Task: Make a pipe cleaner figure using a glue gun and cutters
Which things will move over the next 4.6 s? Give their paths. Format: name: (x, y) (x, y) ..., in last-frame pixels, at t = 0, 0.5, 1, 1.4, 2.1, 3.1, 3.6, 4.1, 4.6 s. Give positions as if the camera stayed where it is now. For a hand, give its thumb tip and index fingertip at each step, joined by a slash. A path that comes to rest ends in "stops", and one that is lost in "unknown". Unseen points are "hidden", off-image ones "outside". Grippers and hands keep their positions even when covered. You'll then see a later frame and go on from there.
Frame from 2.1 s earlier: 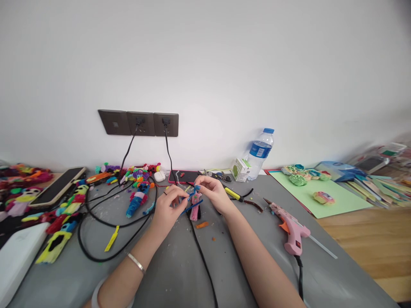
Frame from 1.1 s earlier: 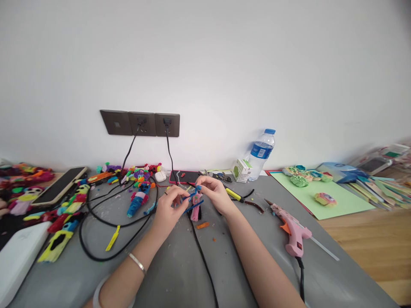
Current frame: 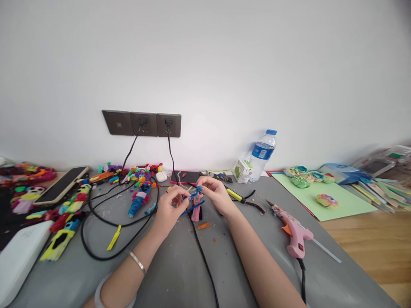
small blue pipe cleaner piece: (192, 195) (193, 196) (193, 196) (194, 197) (194, 200) (194, 202) (194, 202) (194, 203) (195, 198)
right hand: (198, 187)/(198, 188) (198, 187)/(198, 188) (198, 187)/(197, 188) (197, 187)/(197, 189) (196, 190)/(194, 190) (196, 192)/(194, 194) (196, 193)/(194, 195) (196, 194)/(194, 195) (199, 189)/(197, 191)

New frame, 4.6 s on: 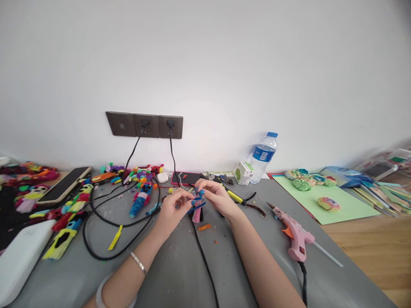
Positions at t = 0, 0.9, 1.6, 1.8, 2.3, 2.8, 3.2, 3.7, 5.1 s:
short folded blue pipe cleaner piece: (201, 193) (201, 192) (202, 182) hidden hidden hidden (211, 170) (194, 186) (198, 190)
small blue pipe cleaner piece: (196, 199) (196, 199) (192, 193) (191, 193) (193, 193) (195, 192) (189, 187) (189, 190) (193, 196)
long white pipe cleaner: hidden (269, 200) (269, 200) (264, 196) (273, 201) (202, 182) (208, 177) (215, 175) (215, 175)
left hand: (192, 200)/(194, 201) (190, 201)/(192, 202) (186, 196)/(188, 198) (186, 196)/(188, 198) (186, 196)/(188, 196) (187, 196)/(189, 197) (184, 193)/(185, 193) (185, 194)/(186, 193) (189, 200)/(192, 198)
right hand: (200, 190)/(198, 193) (200, 188)/(198, 192) (202, 182)/(199, 181) (229, 180)/(222, 177) (246, 177)/(239, 175) (201, 174)/(195, 175) (210, 171)/(205, 172) (194, 183)/(191, 184) (196, 187)/(196, 188)

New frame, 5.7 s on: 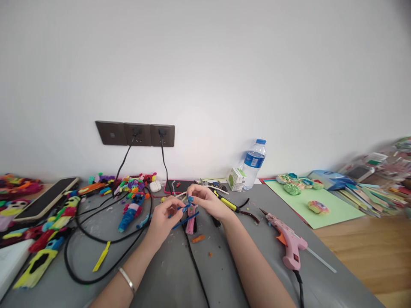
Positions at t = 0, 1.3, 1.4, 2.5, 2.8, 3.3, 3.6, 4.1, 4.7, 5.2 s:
short folded blue pipe cleaner piece: (190, 200) (182, 204) (183, 204) (185, 209) (185, 201) stops
small blue pipe cleaner piece: (186, 208) (179, 207) (180, 208) (180, 210) (172, 200) (177, 204) stops
left hand: (182, 209)/(184, 208) (180, 202)/(179, 202) (182, 203)/(181, 203) (183, 204)/(178, 207) (174, 197)/(177, 200) (176, 204)/(177, 203) stops
right hand: (188, 198)/(189, 198) (185, 207)/(185, 208) (185, 207)/(185, 207) (184, 209)/(185, 207) (187, 200)/(188, 199) (185, 200)/(186, 199) stops

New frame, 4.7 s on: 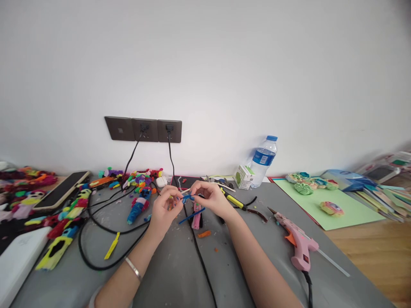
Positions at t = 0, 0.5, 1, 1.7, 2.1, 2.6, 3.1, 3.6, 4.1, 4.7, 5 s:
short folded blue pipe cleaner piece: (189, 196) (189, 195) (188, 197) (190, 192) (186, 195) (198, 181) (215, 170) (188, 185) (183, 192) stops
small blue pipe cleaner piece: (184, 199) (183, 200) (183, 199) (183, 197) (182, 197) (176, 194) (172, 190) (181, 199) stops
left hand: (182, 199)/(183, 200) (181, 199)/(182, 199) (180, 199)/(182, 199) (181, 197)/(182, 195) (182, 197)/(183, 197) (178, 192)/(177, 191) (176, 189)/(175, 196) (182, 196)/(181, 197) (182, 195)/(181, 191) (183, 198)/(182, 191) (182, 196)/(181, 187)
right hand: (191, 197)/(192, 196) (191, 197)/(190, 195) (190, 196)/(190, 196) (192, 191)/(191, 192) (189, 194)/(189, 195) (201, 183)/(202, 183) (215, 172)/(217, 172) (194, 187)/(194, 188) (189, 192)/(187, 194) stops

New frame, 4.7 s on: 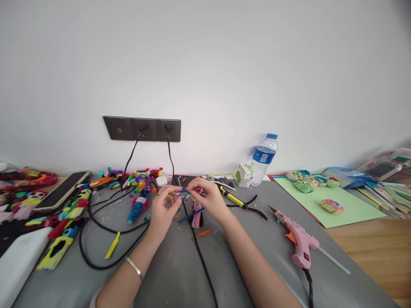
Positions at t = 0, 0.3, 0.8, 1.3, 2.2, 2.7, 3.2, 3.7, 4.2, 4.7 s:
short folded blue pipe cleaner piece: (184, 190) (184, 190) (183, 191) (183, 191) (188, 190) (187, 190) (188, 189) (194, 179) (188, 188) (184, 193)
small blue pipe cleaner piece: (181, 196) (181, 196) (181, 196) (181, 197) (179, 195) (175, 193) (177, 193) (166, 188) (181, 191) (182, 196)
left hand: (182, 197)/(182, 190) (181, 195)/(180, 186) (181, 196)/(179, 189) (180, 196)/(180, 191) (176, 194)/(175, 194) (175, 191)/(170, 199) (176, 191)/(179, 190) (167, 187)/(174, 196) (180, 195)/(180, 195) (179, 194)/(181, 196)
right hand: (190, 189)/(187, 192) (190, 189)/(187, 191) (190, 189)/(187, 192) (191, 190)/(188, 192) (193, 187)/(191, 188) (193, 188)/(190, 189) (194, 186)/(192, 187) (201, 182)/(198, 180) (194, 188)/(192, 187) (190, 193)/(187, 194)

